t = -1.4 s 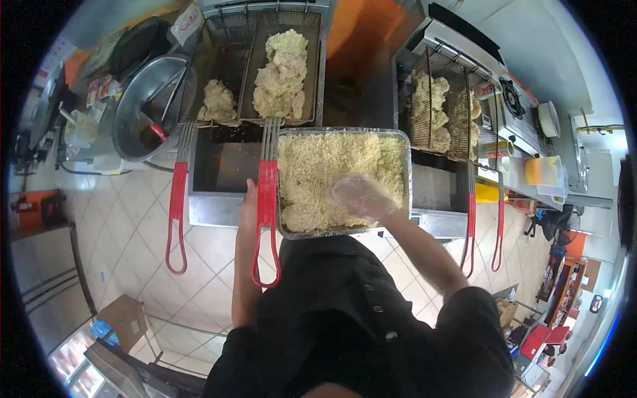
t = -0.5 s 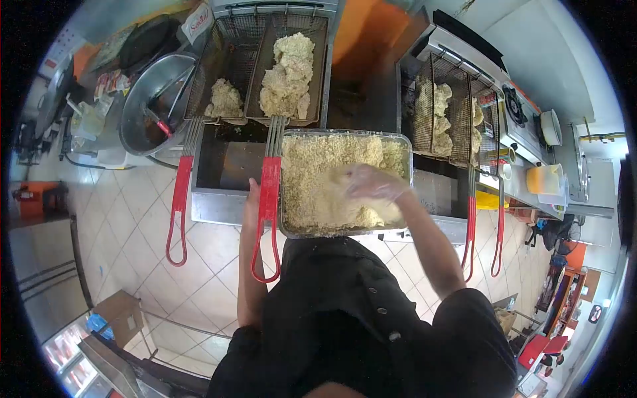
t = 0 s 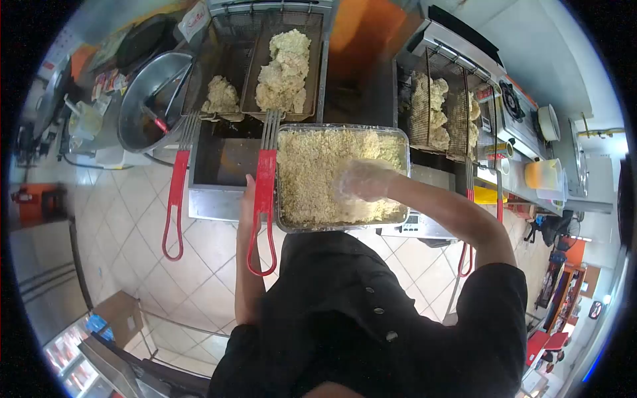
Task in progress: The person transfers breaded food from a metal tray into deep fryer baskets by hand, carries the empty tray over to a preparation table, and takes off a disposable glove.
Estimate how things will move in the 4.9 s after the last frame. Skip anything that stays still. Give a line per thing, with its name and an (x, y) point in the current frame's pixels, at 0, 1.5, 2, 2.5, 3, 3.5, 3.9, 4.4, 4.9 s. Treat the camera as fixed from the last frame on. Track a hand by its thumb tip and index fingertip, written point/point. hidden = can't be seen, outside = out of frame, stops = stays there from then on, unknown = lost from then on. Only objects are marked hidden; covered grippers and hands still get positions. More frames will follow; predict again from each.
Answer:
breaded chicken piece: (350, 194) (366, 180) (344, 179) (317, 91) (219, 77) (225, 83) stops
breaded chicken piece: hidden hidden hidden hidden hidden hidden (361, 144) (344, 162) (375, 163)
right hand: (347, 191)/(354, 187) (355, 179)/(360, 164) (349, 185)/(356, 176) (289, 86)/(285, 83) (198, 49)/(219, 44) (376, 151)/(378, 146) (359, 158)/(360, 148) (378, 154)/(374, 140) (399, 181)/(387, 169)

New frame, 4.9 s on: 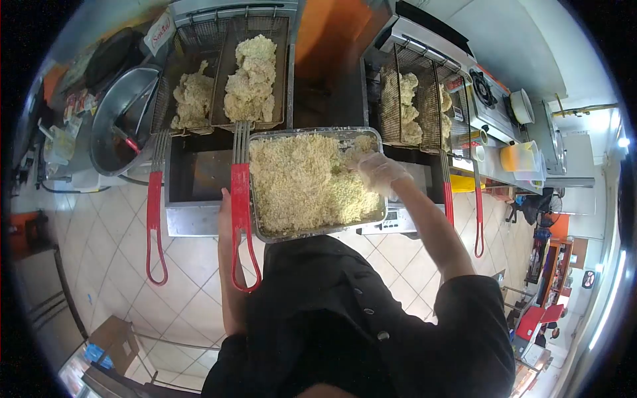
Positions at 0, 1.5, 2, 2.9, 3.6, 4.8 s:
breaded chicken piece: (348, 164) (288, 192) (225, 62) (193, 74) stops
right hand: (375, 180)/(362, 169) (287, 186)/(294, 173) (209, 56)/(220, 50) (318, 157)/(322, 156) (318, 169)/(320, 160) (282, 159)/(276, 147)

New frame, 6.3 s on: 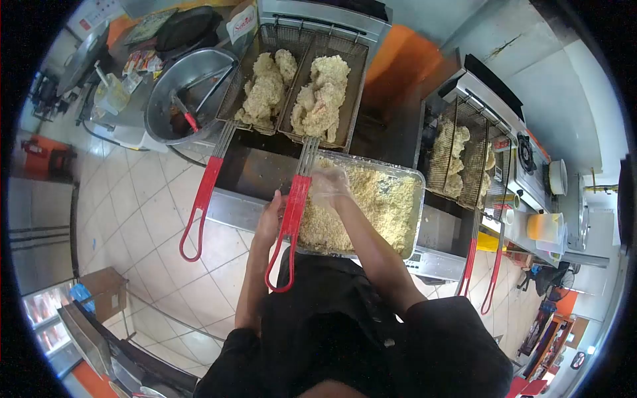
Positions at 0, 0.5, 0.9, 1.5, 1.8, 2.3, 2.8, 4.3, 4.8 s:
breaded chicken piece: (320, 185) (337, 186) (341, 67) (333, 71) stops
breaded chicken piece: hidden hidden hidden (389, 214) (393, 231) (474, 169) (459, 162) stops
breaded chicken piece: hidden hidden hidden hidden hidden hidden (379, 220) (491, 168) (491, 168)
right hand: (313, 177)/(311, 178) (335, 192)/(333, 187) (397, 110)/(397, 112) (398, 232)/(399, 228) (412, 236)/(412, 232) (485, 183)/(490, 175) (385, 226)/(387, 219) (480, 222)/(482, 205) (359, 232)/(367, 231)

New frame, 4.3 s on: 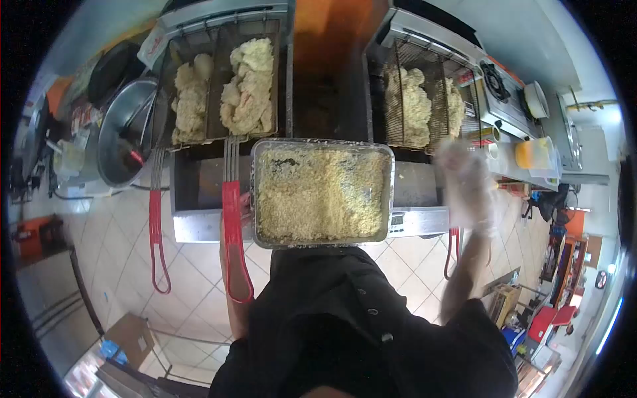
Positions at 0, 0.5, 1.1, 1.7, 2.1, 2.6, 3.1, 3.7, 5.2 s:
breaded chicken piece: hidden (336, 205) (359, 187) (386, 160) (418, 79) stops
small breaded chicken piece: hidden hidden hidden hidden hidden hidden (328, 205) (412, 155) (455, 118)
right hand: (451, 172)/(448, 151) (323, 213)/(332, 209) (360, 198)/(357, 187) (404, 159)/(403, 163) (419, 94)/(421, 73) (293, 210)/(306, 191) (330, 210)/(334, 202) (443, 156)/(448, 151) (292, 210)/(306, 197)

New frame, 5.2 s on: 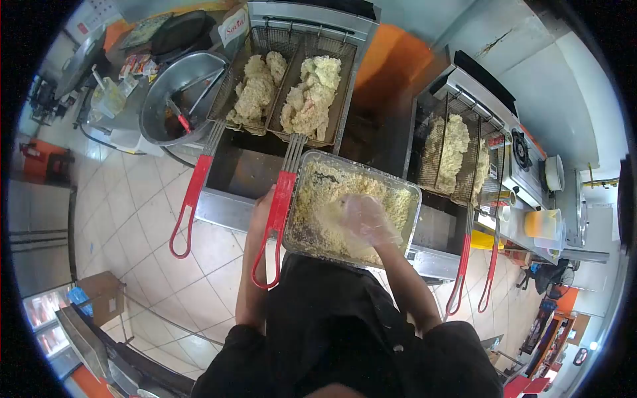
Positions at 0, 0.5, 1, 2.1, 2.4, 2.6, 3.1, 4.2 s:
breaded chicken piece: (336, 214) (398, 213) (505, 151) (471, 148) (497, 119) (432, 84) (265, 62) (265, 62)
left hand: (276, 191)/(286, 190) (276, 192)/(285, 192) (279, 192)/(281, 196) (234, 305)/(228, 296) (288, 360)/(286, 359) (282, 349)/(281, 348) (227, 293)/(226, 289) (255, 307)/(251, 308)
right hand: (331, 217)/(345, 210) (414, 213)/(418, 207) (522, 154)/(524, 155) (492, 150)/(490, 150) (508, 123)/(512, 120) (470, 93)/(466, 81) (311, 8)/(324, 15) (465, 147)/(464, 143)

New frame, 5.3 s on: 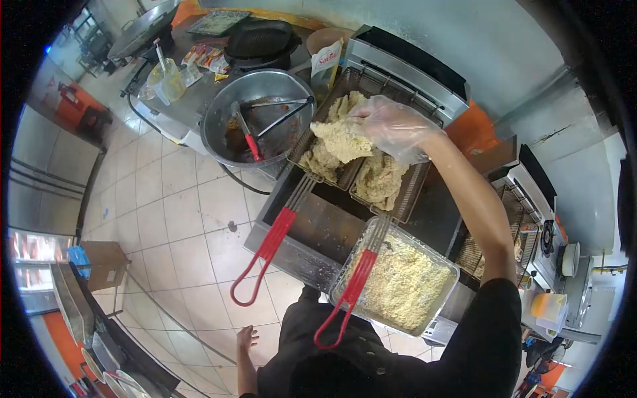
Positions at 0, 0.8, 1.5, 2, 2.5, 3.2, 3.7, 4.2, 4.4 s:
small breaded chicken piece: (511, 271) (511, 271) (511, 271) (506, 269) (534, 267) (405, 90) (412, 103) (402, 127) (402, 127)
left hand: (251, 326)/(251, 326) (253, 309)/(250, 306) (300, 306)/(294, 302) (285, 325)/(279, 323) (281, 334)/(279, 334) (239, 327)/(239, 327) (238, 319)/(238, 319) (255, 304)/(255, 304) (276, 289)/(278, 287)
right hand: (357, 129)/(356, 117) (525, 234)/(527, 228) (533, 287)/(526, 295) (509, 267)/(509, 267) (546, 270)/(546, 257) (443, 89)/(430, 84) (442, 101)/(434, 92) (541, 283)/(544, 274) (513, 344)/(516, 338)

